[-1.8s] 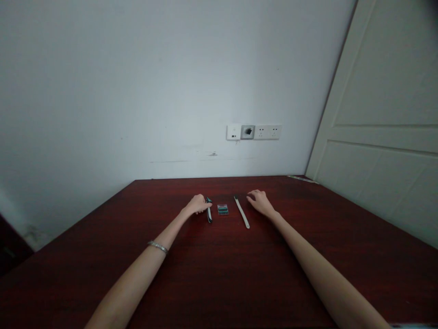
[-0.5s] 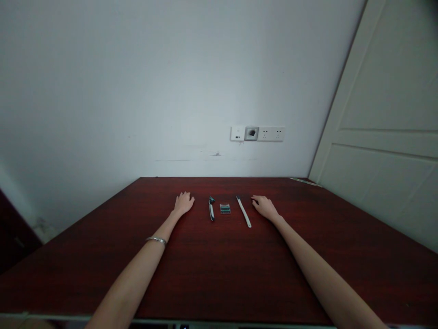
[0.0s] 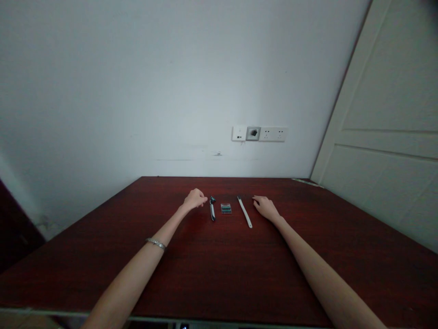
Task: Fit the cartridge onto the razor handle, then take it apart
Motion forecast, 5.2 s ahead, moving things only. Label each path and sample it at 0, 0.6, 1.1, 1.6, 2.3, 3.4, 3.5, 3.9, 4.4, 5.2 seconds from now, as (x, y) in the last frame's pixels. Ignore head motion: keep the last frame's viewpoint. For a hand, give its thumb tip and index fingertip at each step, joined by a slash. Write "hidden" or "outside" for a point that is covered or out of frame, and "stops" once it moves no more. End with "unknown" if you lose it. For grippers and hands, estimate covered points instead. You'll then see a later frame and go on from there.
silver and black razor handle: (213, 210) (213, 210) (214, 200) (225, 196) (226, 204) (235, 201) (235, 201) (229, 204) (226, 210) (227, 210)
green and black razor cartridge: (214, 198) (213, 198) (214, 188) (230, 180) (229, 187) (226, 184) (226, 183) (221, 190) (219, 194) (220, 195)
left hand: (207, 199)/(204, 204) (214, 209)/(209, 214) (214, 200)/(212, 205) (226, 197)/(224, 202) (226, 194)/(224, 182) (203, 184)/(210, 187) (202, 184)/(210, 187) (205, 183)/(216, 186) (213, 182)/(224, 186) (214, 184)/(226, 185)
right hand: (255, 202)/(252, 198) (255, 201)/(252, 198) (254, 198)/(251, 196) (232, 191)/(227, 191) (228, 197)/(226, 199) (229, 194)/(228, 194) (229, 193)/(229, 195) (226, 191)/(223, 202) (222, 193)/(223, 206) (222, 195)/(224, 206)

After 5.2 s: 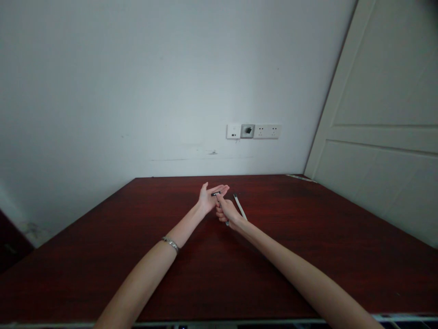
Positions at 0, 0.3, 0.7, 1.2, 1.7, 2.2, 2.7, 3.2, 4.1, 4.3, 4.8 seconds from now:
silver and black razor handle: (222, 208) (223, 208) (228, 195) (229, 196) (233, 195) (232, 198) (234, 196) (236, 196) (228, 193) (226, 197) (226, 199)
green and black razor cartridge: (216, 194) (216, 192) (215, 193) (219, 195) (221, 194) (221, 198) (215, 195) (208, 204) (208, 205) hidden hidden
left hand: (209, 183)/(221, 184) (209, 183)/(222, 184) (209, 183)/(222, 185) (211, 184)/(224, 188) (213, 187)/(217, 188) (217, 198)/(221, 196) (215, 198)/(214, 197) (207, 205)/(207, 205) (212, 195)/(213, 194) (217, 201)/(217, 196) (228, 204)/(229, 202)
right hand: (217, 193)/(219, 205) (217, 193)/(220, 205) (220, 190)/(221, 198) (221, 199)/(220, 195) (224, 194)/(224, 196) (223, 197)/(223, 201) (225, 195)/(224, 197) (226, 195)/(226, 196) (228, 191)/(224, 192) (225, 195)/(224, 192) (225, 194)/(224, 193)

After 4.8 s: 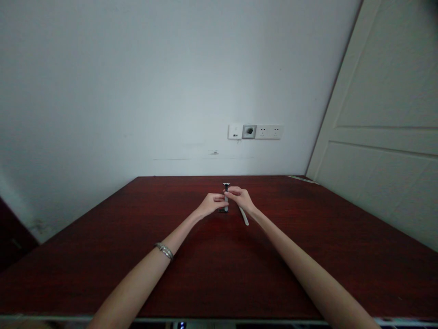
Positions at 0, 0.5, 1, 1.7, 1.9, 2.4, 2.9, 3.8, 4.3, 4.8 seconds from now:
silver and black razor handle: (227, 198) (222, 195) (222, 195) (221, 195) (221, 195) (220, 194) (220, 194) stops
white toothbrush with dark bristles: (242, 211) (242, 211) (244, 212) (245, 212) (245, 212) (244, 210) (244, 210) (242, 207) (238, 190) hidden
left hand: (228, 204)/(229, 202) (225, 200)/(226, 199) (224, 199)/(225, 197) (223, 199)/(224, 196) (223, 199)/(224, 196) (223, 199)/(223, 196) (222, 198)/(223, 196) (221, 197)/(222, 194) (217, 196)/(219, 193) (217, 196)/(220, 195)
right hand: (226, 194)/(225, 193) (239, 196)/(238, 194) (238, 203)/(241, 201) (239, 203)/(241, 205) (239, 203)/(241, 205) (240, 203)/(240, 204) (238, 204)/(239, 205) (238, 202)/(239, 203) (240, 185)/(237, 188) (240, 180)/(240, 186)

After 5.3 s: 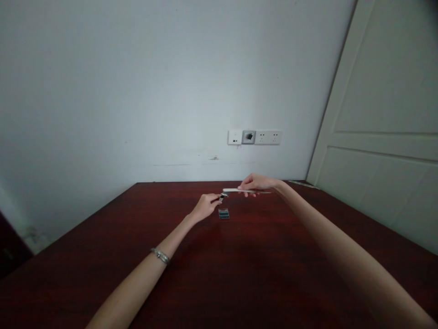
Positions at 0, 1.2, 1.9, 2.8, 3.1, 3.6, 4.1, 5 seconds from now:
white toothbrush with dark bristles: (247, 191) (243, 193) (246, 182) (238, 189) (239, 186) (238, 188) (237, 189) (235, 183)
left hand: (221, 202)/(223, 201) (219, 199)/(221, 197) (214, 198)/(217, 194) (219, 200)/(223, 195) (218, 200)/(222, 196) (220, 202)/(223, 200) stops
right hand: (240, 190)/(243, 195) (239, 192)/(239, 196) (244, 185)/(238, 181) (240, 192)/(231, 188) (240, 190)/(232, 186) (241, 190)/(231, 188) (239, 191)/(230, 188) (234, 185)/(228, 181)

